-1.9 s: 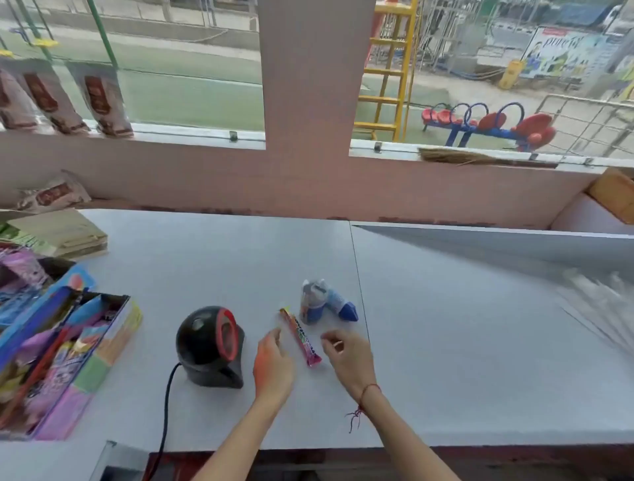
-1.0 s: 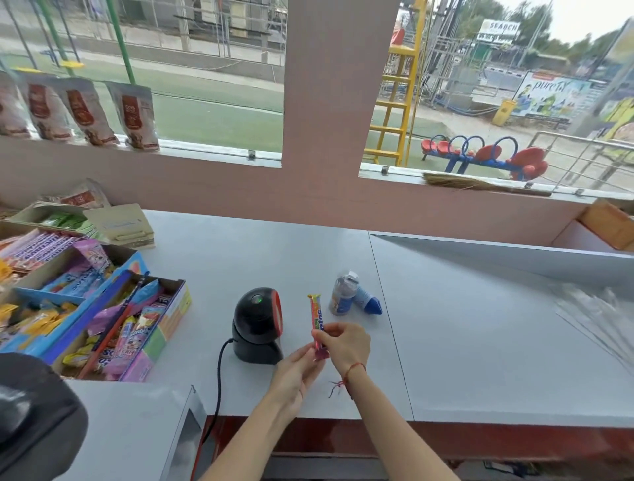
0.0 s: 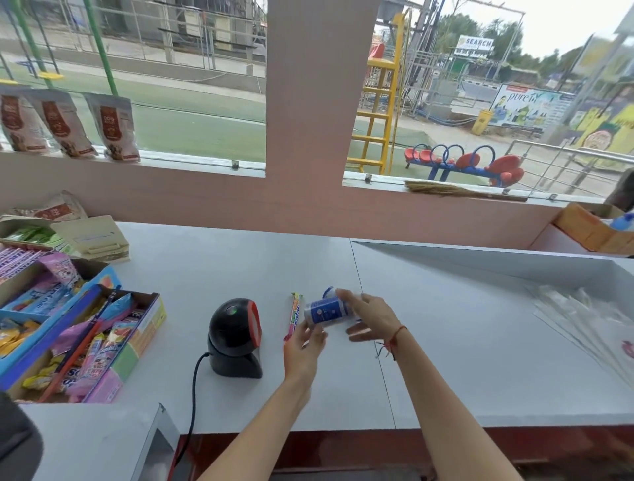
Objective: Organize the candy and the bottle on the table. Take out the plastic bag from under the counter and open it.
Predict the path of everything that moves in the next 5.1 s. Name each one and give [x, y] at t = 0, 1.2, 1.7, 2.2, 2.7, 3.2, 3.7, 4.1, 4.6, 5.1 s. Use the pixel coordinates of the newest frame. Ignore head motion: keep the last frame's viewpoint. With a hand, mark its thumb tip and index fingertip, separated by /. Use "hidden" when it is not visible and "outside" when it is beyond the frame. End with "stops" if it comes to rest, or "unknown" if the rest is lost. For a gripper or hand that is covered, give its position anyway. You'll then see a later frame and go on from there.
clear jar with blue label: [328, 310] [321, 293] stops
small bottle with pointed blue cap: [329, 293] [347, 305] [360, 329] [323, 319] [306, 305] [351, 310] stops
left hand: [321, 325]/[320, 315] [322, 315]/[321, 300] [331, 345]/[328, 325] [319, 373]/[316, 338] [310, 362]/[302, 328] [335, 340]/[334, 325] outside outside outside outside
right hand: [338, 291]/[343, 307] [334, 301]/[335, 286] [367, 350]/[364, 329] [313, 310]/[330, 310] [297, 297]/[318, 295] [340, 311]/[356, 298] [264, 457]/[257, 447] outside outside outside

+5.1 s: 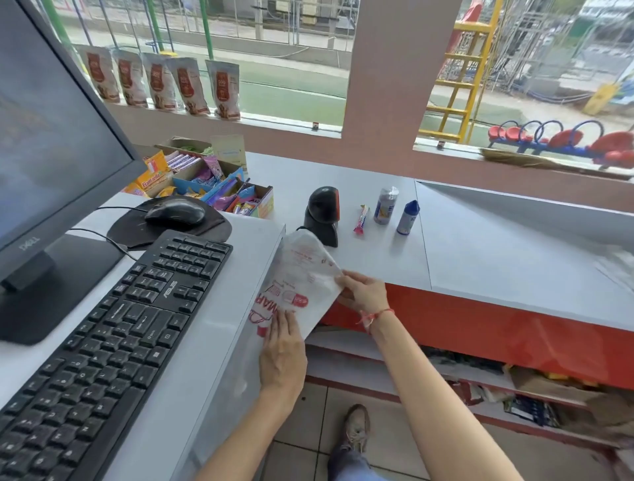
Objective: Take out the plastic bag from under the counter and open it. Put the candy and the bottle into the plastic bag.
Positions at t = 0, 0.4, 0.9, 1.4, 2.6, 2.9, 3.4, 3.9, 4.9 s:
clear jar with blue label: [385, 205] [385, 205] [385, 205] [385, 205] [385, 205] [385, 205] [385, 205] [385, 205] [412, 178]
small bottle with pointed blue cap: [407, 217] [407, 217] [407, 217] [407, 217] [407, 217] [407, 217] [407, 217] [430, 173] hidden
white plastic bag with red logo: [295, 288] [367, 281] [459, 220] [506, 179] [480, 152] [464, 138] [442, 164] [434, 160] [420, 161]
left hand: [289, 343]/[286, 310] [386, 252]/[367, 263] [516, 150]/[502, 176] [538, 156]/[527, 160] [510, 113]/[497, 125] [477, 94]/[474, 107] [429, 154]/[428, 160] [421, 146]/[426, 154] [405, 153]/[409, 150]
right hand: [336, 282]/[336, 275] [447, 224]/[452, 216] [508, 201]/[500, 208] [542, 157]/[527, 159] [500, 125]/[500, 125] [475, 148]/[469, 149] [420, 179]/[421, 184] [431, 167]/[435, 164] [421, 180]/[421, 172]

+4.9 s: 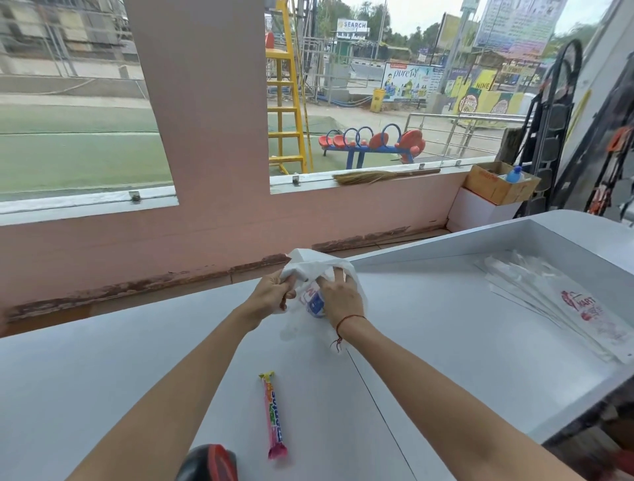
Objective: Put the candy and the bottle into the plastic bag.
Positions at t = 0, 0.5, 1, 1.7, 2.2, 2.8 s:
pink Mentos candy roll: [272, 415] [293, 376] [307, 312] hidden hidden hidden
clear jar with blue label: [314, 300] [329, 321] hidden hidden hidden hidden
white plastic bag with red logo: [322, 286] [325, 299] [330, 294] [330, 264] [303, 180] [311, 347]
left hand: [294, 278]/[303, 280] [292, 281]/[300, 287] [298, 278]/[304, 286] [310, 171]/[313, 173] outside/[249, 9] [309, 357]/[283, 353]
right hand: [327, 298]/[321, 283] [282, 373]/[299, 376] [310, 331]/[318, 311] [380, 191]/[390, 181] [369, 25]/[371, 18] [314, 315]/[315, 314]

